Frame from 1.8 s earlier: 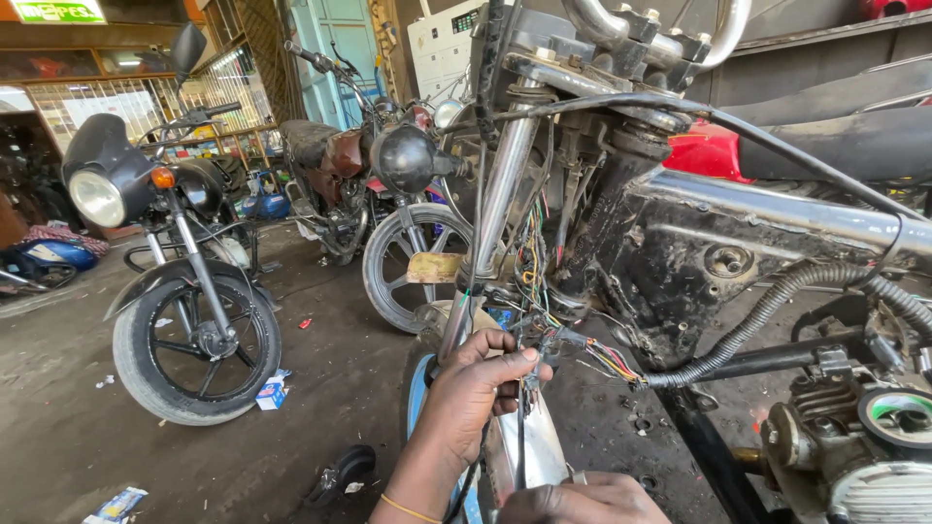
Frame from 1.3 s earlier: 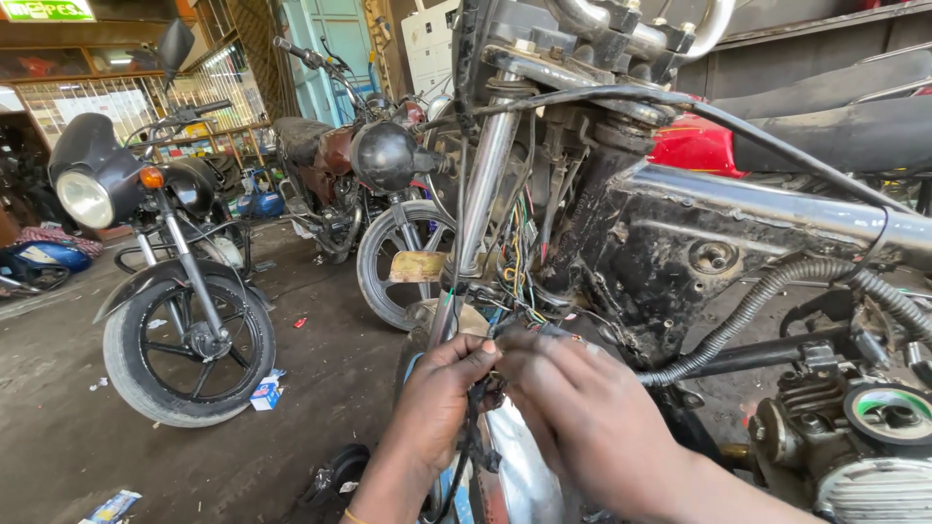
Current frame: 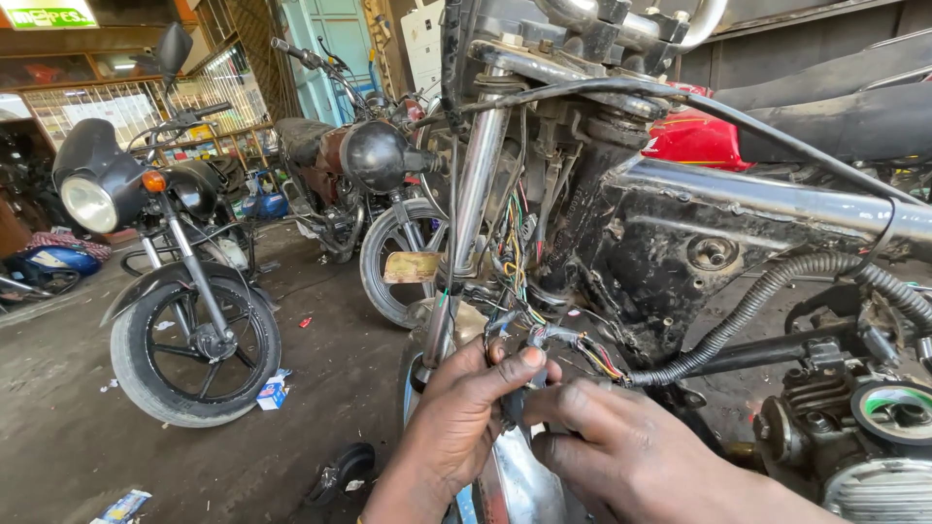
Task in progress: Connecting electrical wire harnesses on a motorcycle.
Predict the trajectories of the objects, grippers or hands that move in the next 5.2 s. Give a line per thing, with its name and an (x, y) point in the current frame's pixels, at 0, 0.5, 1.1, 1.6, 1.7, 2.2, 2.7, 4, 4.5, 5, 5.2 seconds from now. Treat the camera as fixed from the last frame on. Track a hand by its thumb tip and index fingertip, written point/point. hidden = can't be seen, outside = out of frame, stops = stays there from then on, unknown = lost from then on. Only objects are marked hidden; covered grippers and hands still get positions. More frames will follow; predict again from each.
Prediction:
multicolored wire harness with white connector: (527, 349) (519, 358) (511, 358) (525, 360) (521, 360) (520, 355) (510, 347) (520, 353) (516, 360) (516, 364) (509, 377)
strip of old black insulating tape: (513, 406) (507, 410) (547, 378) (545, 349) (521, 372) (518, 370) (563, 479) hidden hidden hidden hidden
left hand: (534, 352)/(507, 360) (526, 357)/(494, 355) (498, 366)/(500, 355) (529, 391)/(512, 352) (526, 386)/(522, 349) (510, 389)/(518, 344) (480, 350)/(488, 345) (501, 383)/(493, 341) (507, 394)/(491, 358) (508, 385)/(499, 356) (512, 392)/(491, 342)
right hand: (553, 468)/(562, 460) outside (598, 431)/(577, 370) (563, 352)/(571, 341) (562, 456)/(562, 458) outside/(534, 517) (581, 485)/(537, 448) (534, 352)/(537, 376) (527, 360)/(527, 381) (522, 393)/(524, 392) (538, 375)/(511, 355)

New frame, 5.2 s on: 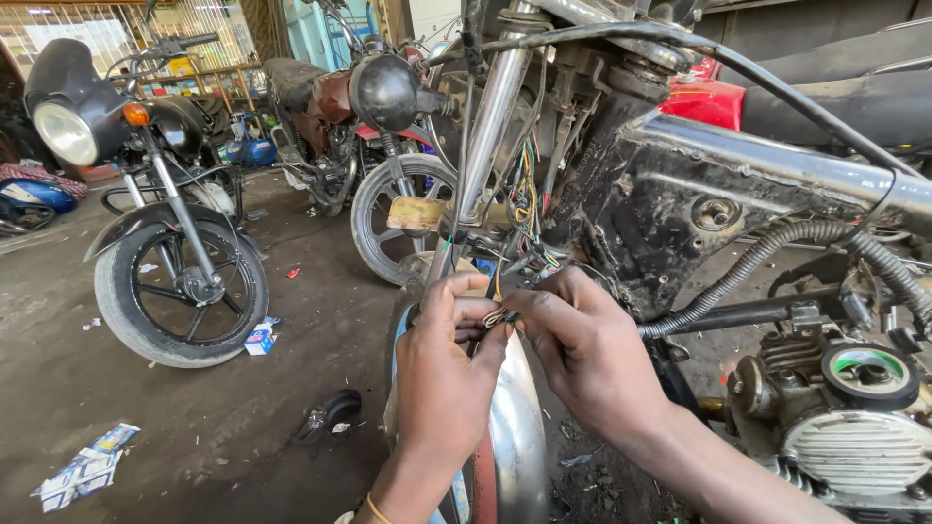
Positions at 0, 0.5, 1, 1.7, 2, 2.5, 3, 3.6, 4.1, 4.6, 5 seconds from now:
multicolored wire harness with white connector: (504, 316) (503, 323) (483, 289) (509, 315) (509, 305) (517, 305) (503, 304) (505, 304) (510, 301) (514, 302) (501, 294)
left hand: (505, 330)/(488, 282) (510, 343)/(489, 279) (457, 303)/(437, 280) (509, 335)/(492, 305) (490, 318)/(466, 304) (492, 329)/(497, 303) (493, 328)/(488, 303) (470, 338)/(491, 297) (471, 346)/(490, 310) (492, 333)/(500, 308) (474, 326)/(484, 273)
right hand: (532, 314)/(507, 294) (552, 316)/(533, 328) (538, 356)/(530, 366) (556, 307)/(521, 312) (545, 332)/(529, 343) (513, 342)/(530, 342) (500, 330)/(501, 340) (505, 330)/(509, 327) (503, 313)/(507, 323) (512, 310)/(509, 317) (494, 352)/(507, 380)

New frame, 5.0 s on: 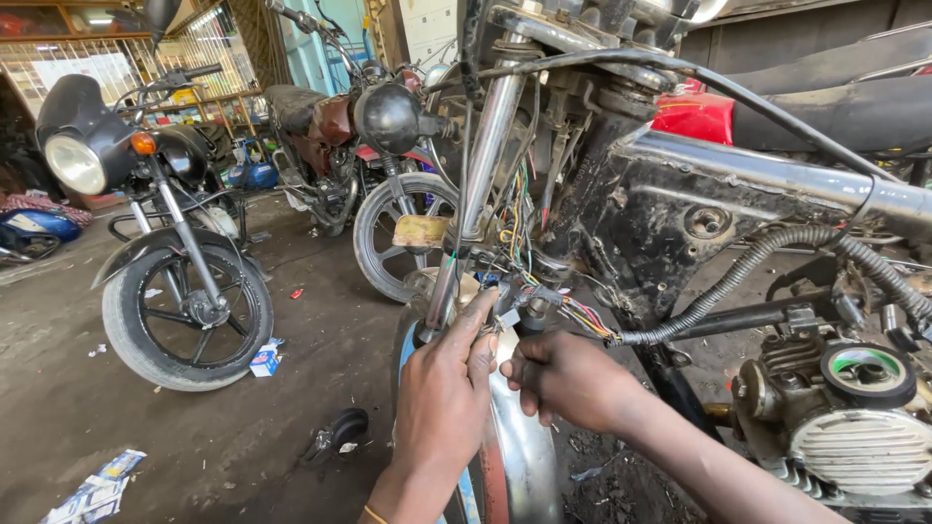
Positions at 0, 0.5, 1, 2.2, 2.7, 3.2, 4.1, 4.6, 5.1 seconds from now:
multicolored wire harness with white connector: (510, 307) (487, 305) (499, 304) (511, 316) (523, 321) (520, 311) (478, 320) (510, 308) (509, 327)
left hand: (485, 339)/(492, 288) (497, 348)/(466, 274) (485, 341)/(478, 315) (485, 346)/(497, 335) (514, 349)/(511, 342) (497, 331)/(491, 338) (509, 335)/(464, 278) (498, 331)/(484, 312) (478, 337)/(469, 324)
right hand: (505, 364)/(518, 392) (518, 293)/(482, 296) (535, 296)/(520, 306) (498, 354)/(507, 350) (524, 455)/(516, 414) (525, 510)/(528, 499) (485, 313)/(500, 310) (532, 311)/(533, 318) (560, 415)/(553, 406)

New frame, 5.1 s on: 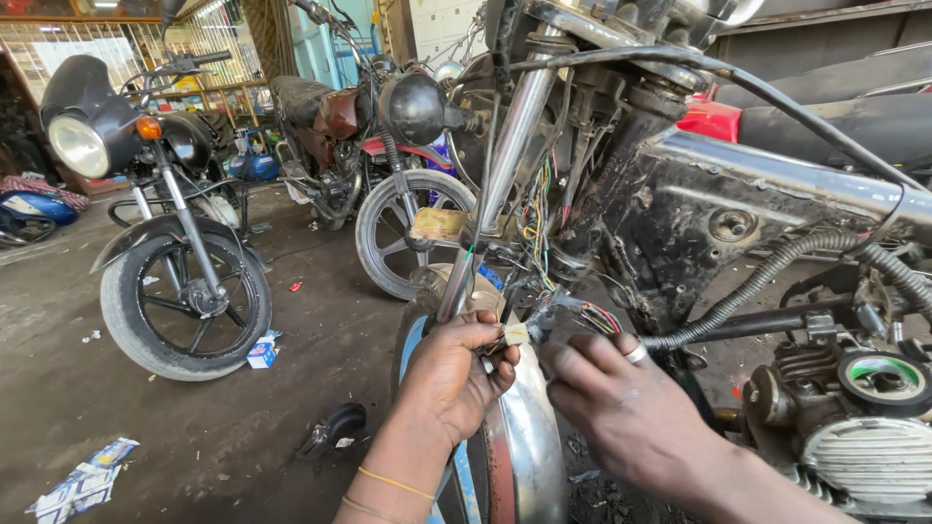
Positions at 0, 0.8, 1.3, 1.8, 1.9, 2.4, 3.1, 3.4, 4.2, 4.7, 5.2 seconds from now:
multicolored wire harness with white connector: (530, 323) (517, 319) (526, 326) (531, 315) (533, 314) (520, 313) (515, 306) (513, 312) (521, 313) (521, 316) (529, 312)
left hand: (498, 332)/(490, 319) (490, 298)/(502, 305) (503, 311)/(514, 315) (519, 327)/(520, 324) (521, 327)/(521, 330) (523, 323)/(520, 316) (510, 327)/(496, 302) (518, 334)/(503, 308) (514, 320)/(499, 309) (505, 321)/(506, 313) (498, 339)/(529, 298)
right hand: (581, 413)/(574, 403) (534, 350)/(529, 329) (535, 332)/(530, 355) (536, 328)/(534, 344) (533, 321)/(531, 339) (527, 325)/(526, 344) (536, 381)/(543, 390) (537, 329)/(520, 294) (561, 331)/(551, 336) (585, 505)/(587, 509) (526, 400)/(527, 358)

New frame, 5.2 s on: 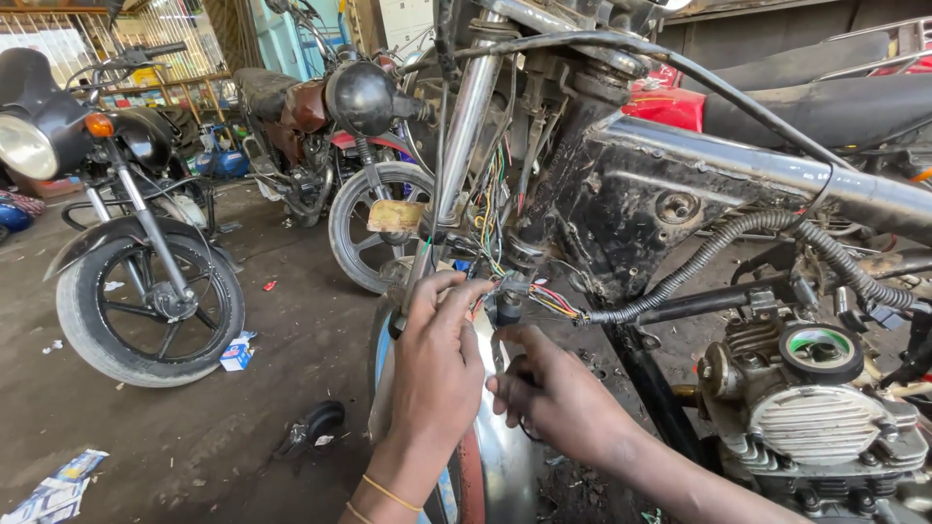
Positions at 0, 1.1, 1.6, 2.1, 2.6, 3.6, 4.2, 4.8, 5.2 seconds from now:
multicolored wire harness with white connector: (488, 295) (483, 307) (488, 296) (468, 303) (482, 301) (473, 301) (493, 298) (460, 291) (483, 307)
strip of old black insulating tape: hidden hidden hidden hidden hidden hidden (491, 419) (471, 361) (487, 316)
left hand: (459, 323)/(487, 281) (478, 316)/(483, 317) (478, 314)/(470, 278) (475, 332)/(473, 308) (479, 322)/(453, 305) (476, 311)/(463, 282) (484, 316)/(485, 284) (472, 310)/(445, 269) (471, 306)/(452, 259)
right hand: (489, 382)/(492, 342) (469, 311)/(474, 357) (487, 374)/(495, 375) (473, 318)/(465, 284) (511, 302)/(496, 306) (490, 350)/(499, 355) (522, 404)/(510, 406) (478, 302)/(474, 284) (497, 314)/(492, 314)

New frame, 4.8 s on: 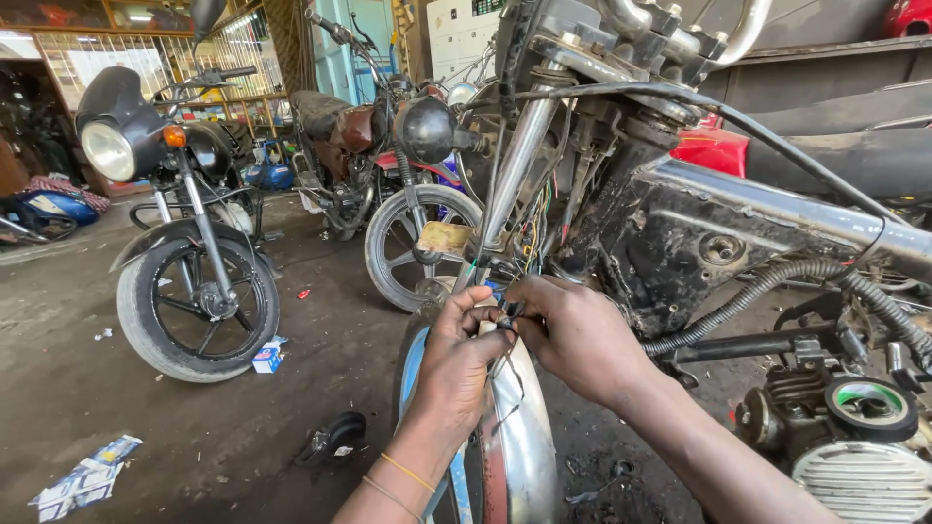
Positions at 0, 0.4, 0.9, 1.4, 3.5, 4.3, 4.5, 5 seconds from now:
multicolored wire harness with white connector: (504, 313) (527, 330) (546, 328) (548, 323) (540, 324) (552, 327) (553, 331) (555, 319)
strip of old black insulating tape: (513, 381) (533, 339) (546, 371) (560, 404) (531, 392) hidden hidden hidden
left hand: (514, 332)/(490, 290) (515, 328)/(499, 281) (514, 340)/(539, 318) (538, 328)/(537, 330) (551, 341)/(538, 329) (549, 327)/(532, 334) (554, 341)/(525, 339) (545, 309)/(543, 333)
right hand: (522, 324)/(519, 307) (541, 338)/(537, 337) (547, 401)/(558, 393) (550, 519)/(571, 515) unknown

